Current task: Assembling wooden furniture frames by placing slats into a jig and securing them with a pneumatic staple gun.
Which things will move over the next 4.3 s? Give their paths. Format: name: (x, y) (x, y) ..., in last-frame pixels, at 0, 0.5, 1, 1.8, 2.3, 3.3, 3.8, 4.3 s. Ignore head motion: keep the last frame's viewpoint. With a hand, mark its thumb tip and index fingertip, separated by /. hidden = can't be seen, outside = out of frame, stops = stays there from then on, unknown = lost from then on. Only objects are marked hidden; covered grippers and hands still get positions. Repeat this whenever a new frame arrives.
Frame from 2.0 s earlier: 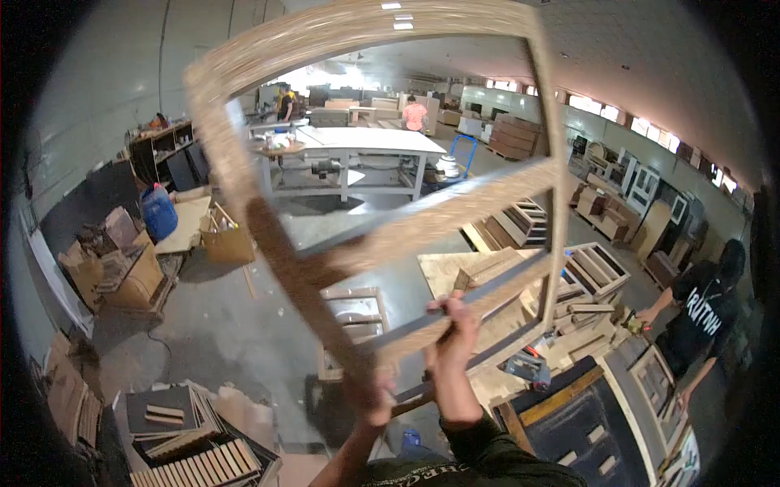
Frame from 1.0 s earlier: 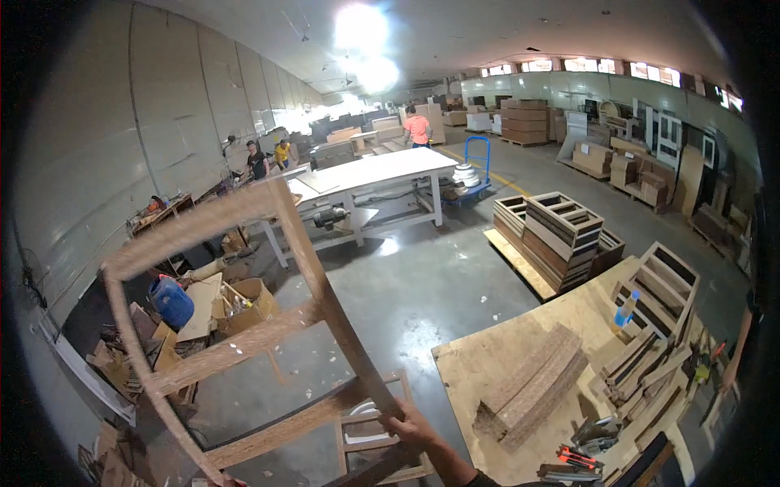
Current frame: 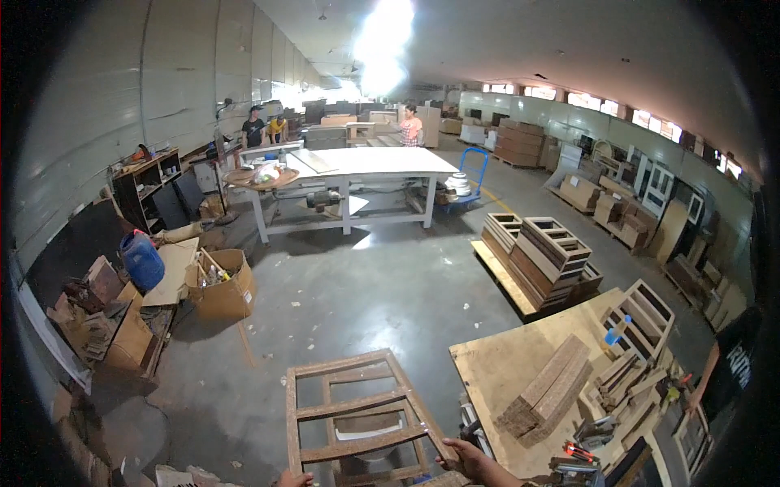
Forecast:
assembled wooden ladder frame: (360, 424) (373, 444) (366, 435) (377, 435) stops
left hand: (310, 474)/(310, 479) (310, 477)/(307, 484) (309, 464)/(310, 470) (327, 460)/(330, 465) (326, 458)/(329, 464) (316, 461)/(321, 466) (321, 461)/(319, 468) (319, 468)/(324, 472)

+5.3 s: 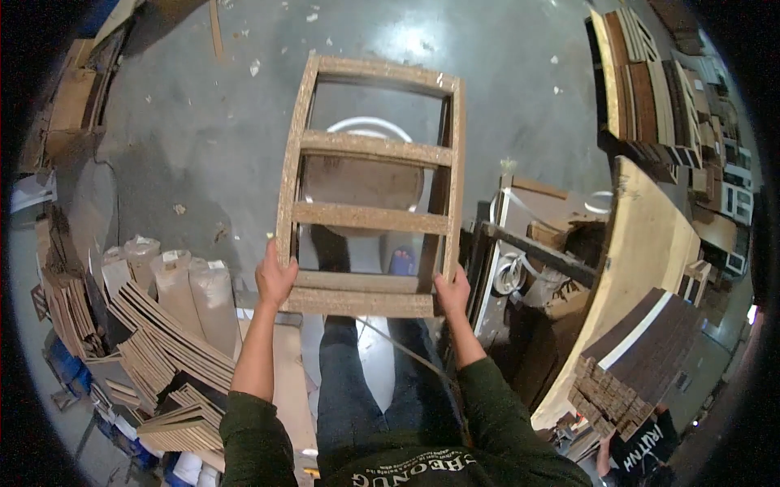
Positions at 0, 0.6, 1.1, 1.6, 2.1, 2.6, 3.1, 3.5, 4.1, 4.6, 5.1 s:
left hand: (293, 261)/(277, 237) (339, 289)/(346, 266) (342, 286)/(349, 272) (407, 378)/(397, 299) unknown
right hand: (437, 274)/(447, 264) (394, 297)/(390, 270) (402, 286)/(398, 279) (379, 340)/(387, 305) (404, 403)/(419, 374) (467, 484)/(493, 456) (461, 435)/(482, 408) (466, 434)/(487, 408) (459, 429)/(480, 404) (456, 438)/(476, 412) (456, 440)/(478, 416)

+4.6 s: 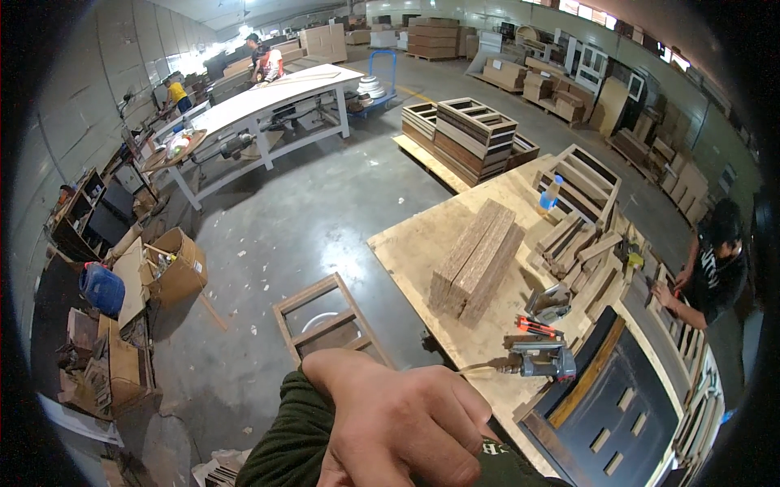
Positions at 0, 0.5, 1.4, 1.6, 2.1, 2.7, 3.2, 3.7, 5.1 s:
short wide wooden slat: hidden hidden (475, 243) (475, 243) (475, 243) (494, 246) (609, 391) (620, 420) (601, 384)
short wide wooden slat: hidden hidden (487, 250) (487, 250) (487, 250) (500, 254) (605, 404) (633, 466) (639, 464)
left hand: outside outside outside/(354, 486) (431, 257)/(415, 270) (471, 288)/(459, 248) (458, 292)/(457, 252) (493, 439)/(515, 389) (578, 431)/(578, 408) (596, 483)/(606, 469)
right hand: (419, 401)/(421, 382) (420, 402)/(423, 382) (419, 405)/(422, 386) (413, 403)/(418, 383) (416, 419)/(425, 402) (421, 425)/(434, 409) (535, 401)/(528, 376) (605, 458)/(603, 452) unknown

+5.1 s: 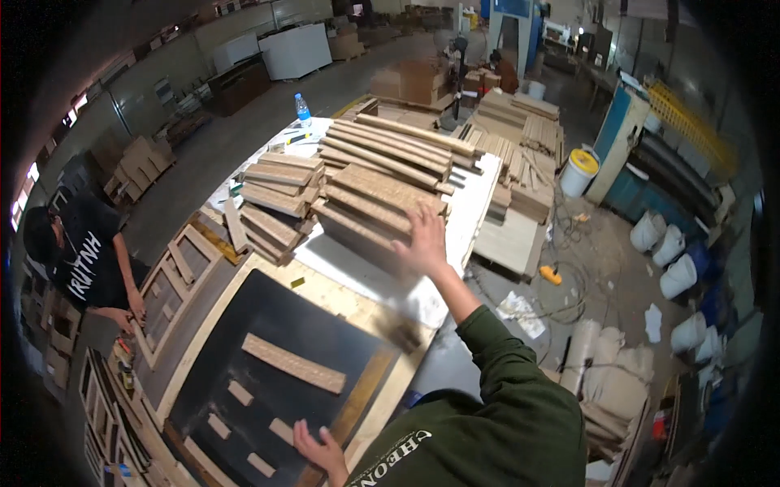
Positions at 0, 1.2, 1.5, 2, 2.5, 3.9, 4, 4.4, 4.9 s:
short curved wooden slat: (380, 195) (304, 334) (264, 409) (249, 420) (244, 437) (262, 406) stops
short curved wooden slat: (390, 185) (309, 326) (267, 401) (271, 373) (269, 394) (262, 406) stops
left hand: (322, 430)/(301, 425) (354, 370)/(322, 364) (320, 421)/(307, 417) (287, 433)/(264, 430) (277, 448)/(253, 448) (395, 343)/(372, 333) stops
right hand: (397, 242)/(411, 210) (367, 393)/(346, 363) (336, 435)/(309, 402) (306, 395)/(295, 373) (313, 420)/(294, 393) (435, 164)/(440, 156) (425, 172)/(433, 163) (431, 172)/(436, 164) (438, 171)/(442, 151)

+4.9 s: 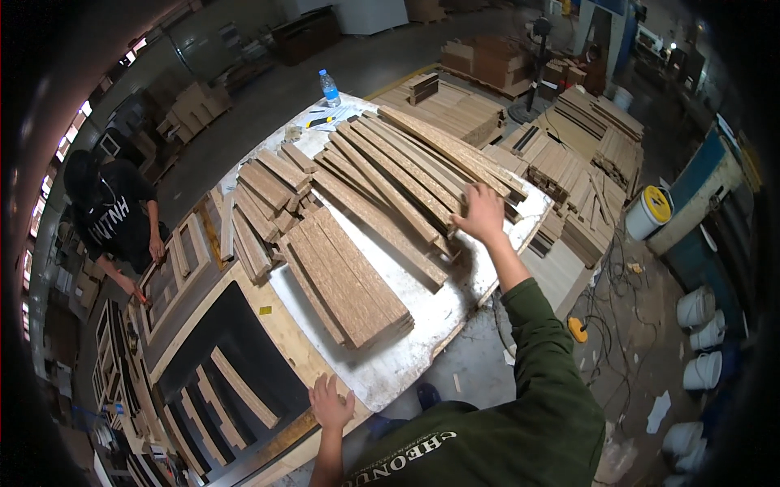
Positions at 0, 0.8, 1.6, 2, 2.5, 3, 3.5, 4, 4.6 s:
long curved wooden rail: (384, 187) (377, 207) (434, 299) (455, 310) (277, 263) (256, 408) outside (242, 449) (234, 467)
long curved wooden rail: hidden (390, 200) (441, 279) (476, 276) (269, 228) (238, 399) (258, 381) (202, 365) (192, 426)
left hand: (352, 395)/(333, 378) (353, 392)/(334, 376) (350, 392)/(332, 376) (369, 401)/(353, 380) (347, 372)/(328, 327) (290, 468)/(270, 451) outside/(256, 486) (253, 454)/(245, 447) (249, 467)/(243, 463)
right hand: (457, 214)/(471, 186) (421, 267)/(426, 248) (495, 357)/(480, 343) (505, 401)/(488, 382) (385, 422)/(382, 382) (267, 411)/(260, 399) (222, 390)/(224, 357) (237, 395)/(240, 374) (217, 439)/(216, 424)

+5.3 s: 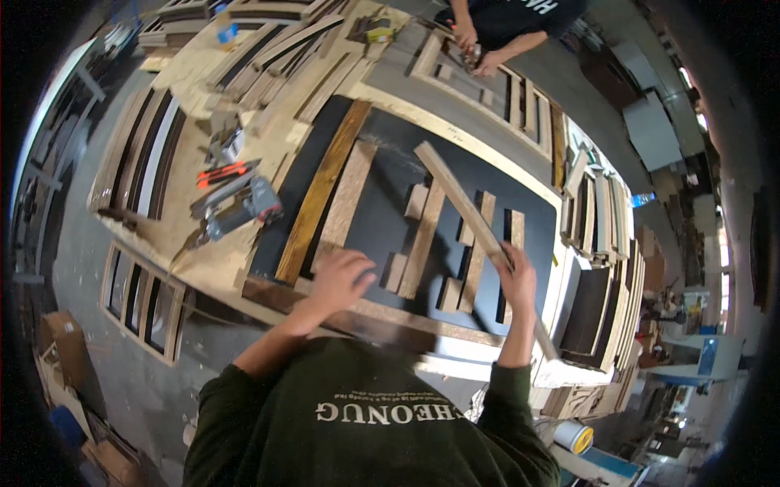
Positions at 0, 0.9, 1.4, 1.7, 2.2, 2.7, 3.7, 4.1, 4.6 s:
short wide wooden slat: (345, 205) (343, 189) (342, 192) (341, 200) (337, 206) (335, 210) stops
long curved wooden rail: (487, 241) (447, 167) (449, 177) stops
left hand: (371, 279)/(369, 262) (330, 249)/(333, 228) (330, 247)/(326, 217) (331, 251)/(325, 219) (324, 245)/(327, 217) (328, 248)/(322, 214) (402, 172)/(404, 158) (381, 166)/(390, 141) (295, 252)/(293, 239)
right hand: (497, 259)/(505, 246) (442, 172)/(448, 166) (431, 186)/(443, 174) (430, 188)/(446, 174) (331, 307)/(335, 285) (331, 301)/(334, 268) (324, 307)/(327, 276) (322, 301)/(325, 271) (335, 306)/(327, 270)

